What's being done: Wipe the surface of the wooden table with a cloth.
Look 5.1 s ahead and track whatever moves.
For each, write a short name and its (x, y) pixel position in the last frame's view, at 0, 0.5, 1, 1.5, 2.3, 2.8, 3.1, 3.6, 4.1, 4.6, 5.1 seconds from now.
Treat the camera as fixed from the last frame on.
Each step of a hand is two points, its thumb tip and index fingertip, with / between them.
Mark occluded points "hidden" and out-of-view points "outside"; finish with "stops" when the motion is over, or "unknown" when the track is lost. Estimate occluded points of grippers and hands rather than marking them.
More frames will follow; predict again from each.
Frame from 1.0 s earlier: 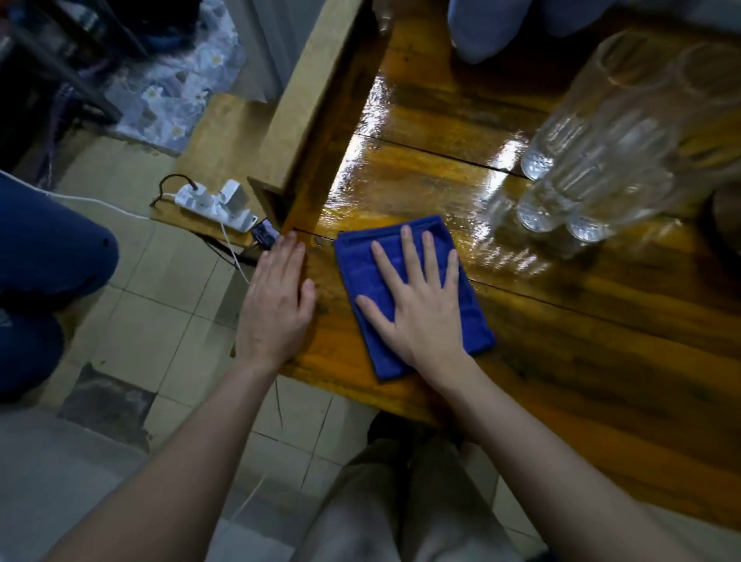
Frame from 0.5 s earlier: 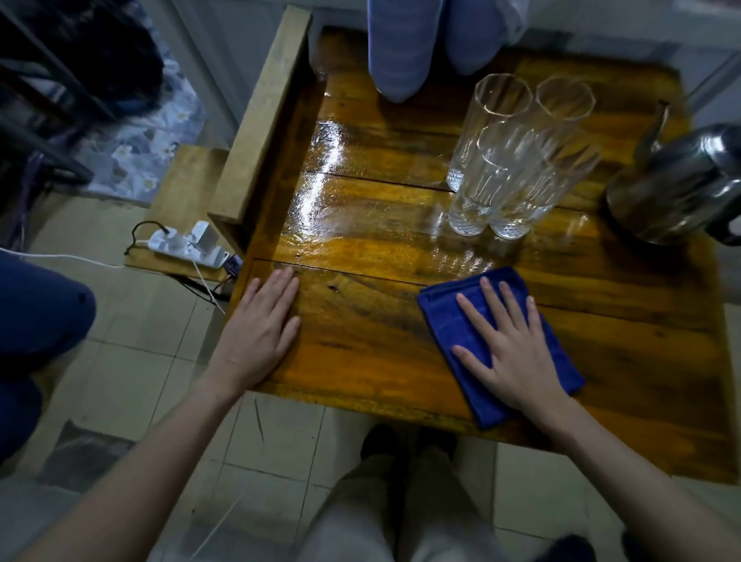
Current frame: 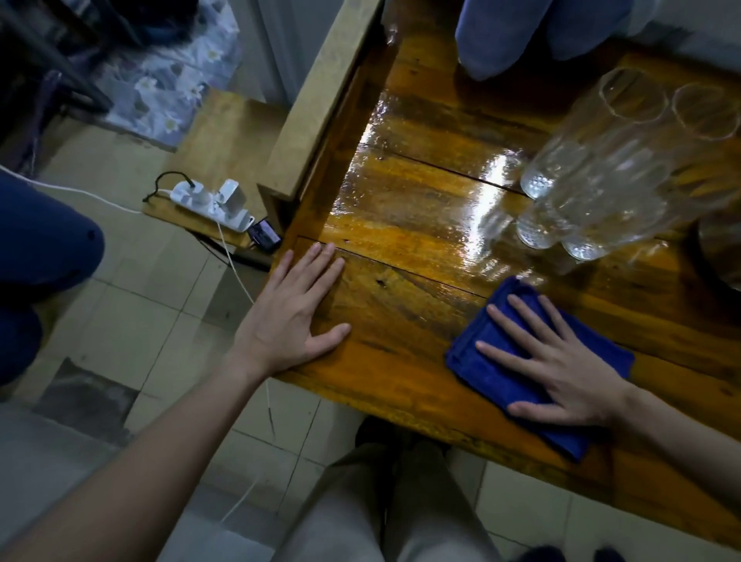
blue cloth: (540, 365) (392, 283) (418, 318) (619, 422) (423, 316) (580, 382) (690, 420) (606, 373) (672, 412) (721, 379) (616, 379)
left hand: (348, 323)/(338, 257) (317, 288)/(316, 248) (320, 287)/(319, 246) (384, 323)/(393, 278) (370, 289)/(375, 250) (375, 292)/(378, 252) (451, 331)/(449, 286) (506, 334)/(517, 294) (507, 333)/(520, 294) (503, 332)/(516, 295) (448, 319)/(462, 284)
right hand: (498, 402)/(471, 337) (339, 288)/(352, 234) (372, 318)/(395, 264) (572, 396)/(609, 350) (378, 297)/(420, 257) (544, 364)/(586, 323) (650, 385)/(697, 358) (553, 341)/(602, 312) (624, 390)/(664, 350) (687, 329)/(729, 320) (559, 350)/(592, 314)

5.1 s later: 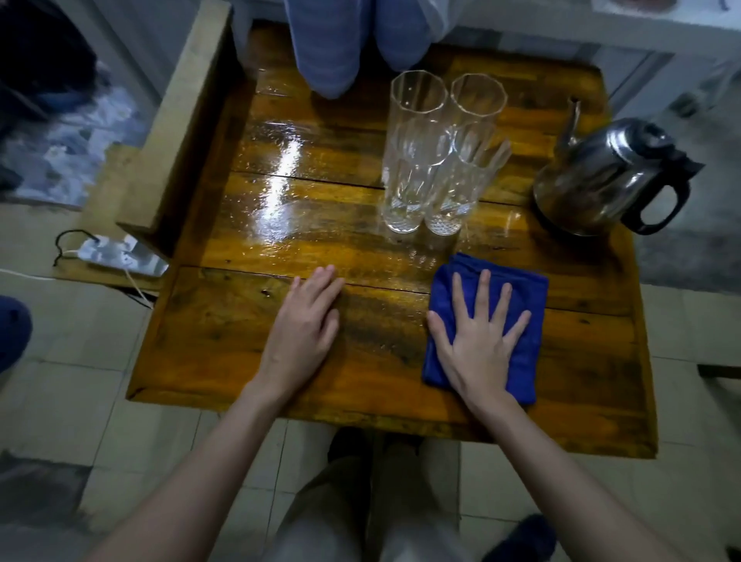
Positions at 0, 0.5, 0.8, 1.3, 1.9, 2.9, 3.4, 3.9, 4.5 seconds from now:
blue cloth: (485, 329) (367, 324) (299, 289) (260, 206) (264, 202) (389, 342) (366, 343) (361, 338) (577, 382)
left hand: (332, 309)/(338, 275) (213, 305)/(199, 266) (206, 302)/(202, 269) (200, 298)/(201, 267) (201, 298)/(192, 264) (328, 322)/(320, 286) (288, 330)/(277, 293) (274, 328)/(262, 293) (387, 330)/(385, 293)
right hand: (433, 315)/(460, 278) (306, 324)/(324, 281) (242, 294)/(256, 251) (208, 200)/(221, 168) (213, 213)/(226, 178) (368, 355)/(377, 310) (333, 362)/(325, 322) (314, 344)/(300, 306) (534, 357)/(533, 319)

